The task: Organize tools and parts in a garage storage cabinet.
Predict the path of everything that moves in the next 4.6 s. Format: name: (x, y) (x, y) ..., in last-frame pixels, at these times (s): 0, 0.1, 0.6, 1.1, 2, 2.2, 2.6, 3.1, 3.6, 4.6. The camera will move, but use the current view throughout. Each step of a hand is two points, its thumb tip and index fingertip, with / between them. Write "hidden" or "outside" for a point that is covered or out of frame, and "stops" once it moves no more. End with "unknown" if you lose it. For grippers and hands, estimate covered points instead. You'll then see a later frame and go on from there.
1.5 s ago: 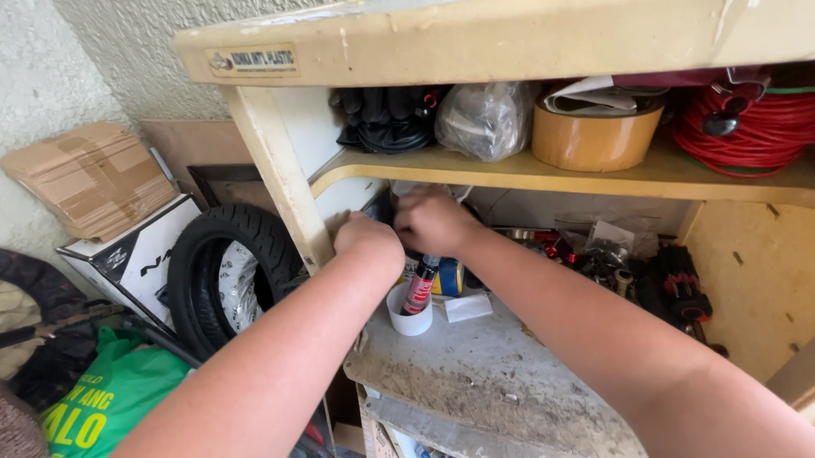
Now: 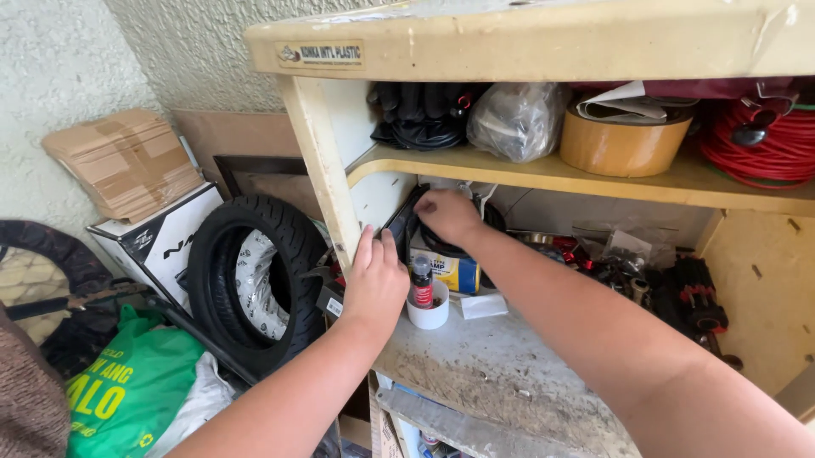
flat black packet: (404, 223) (401, 219) (406, 206) (410, 211) hidden hidden hidden (404, 197) (404, 215) (407, 220)
left hand: (392, 274)/(388, 262) (384, 271)/(381, 259) (393, 263)/(389, 253) (399, 268)/(395, 246) (428, 198)/(429, 185) (428, 193)/(428, 183) (414, 200)/(414, 184) (382, 238)/(383, 228) (380, 264)/(382, 246) (378, 254)/(381, 239)
right hand: (419, 214)/(418, 209) (422, 219)/(420, 212) (400, 246)/(410, 243) (418, 173)/(420, 164) (434, 165)/(438, 157) (435, 170)/(440, 161) (448, 172)/(452, 164) (452, 208)/(437, 180) (461, 239)/(454, 219) (462, 282)/(477, 248)

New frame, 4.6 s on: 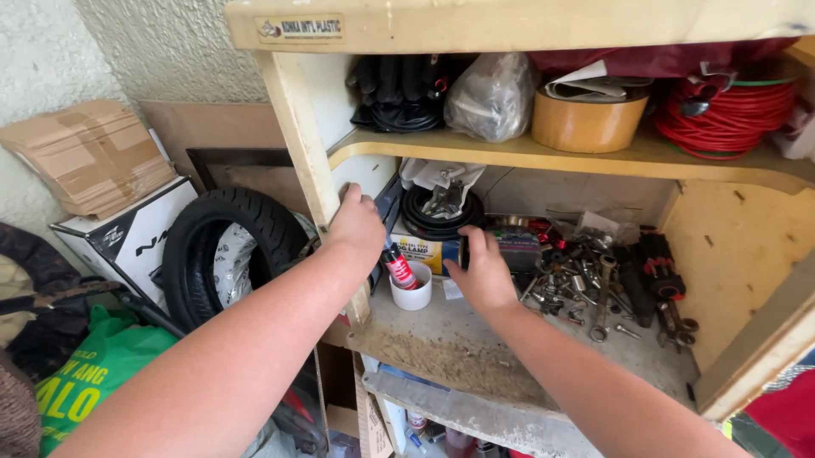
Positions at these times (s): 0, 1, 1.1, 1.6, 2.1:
small bottle with red label: (399, 267) (419, 260) (416, 262) (399, 255) (376, 261)
small white plastic cup: (411, 290) (411, 290) (411, 290) (411, 290) (393, 270)
left hand: (361, 243)/(363, 228) (370, 260)/(369, 255) (372, 259)/(371, 250) (364, 262)/(374, 234) (390, 311)/(404, 288)
right hand: (446, 265)/(459, 231) (405, 266)/(427, 238) (405, 272)/(428, 242) (395, 268)/(408, 245) (440, 245)/(460, 211)

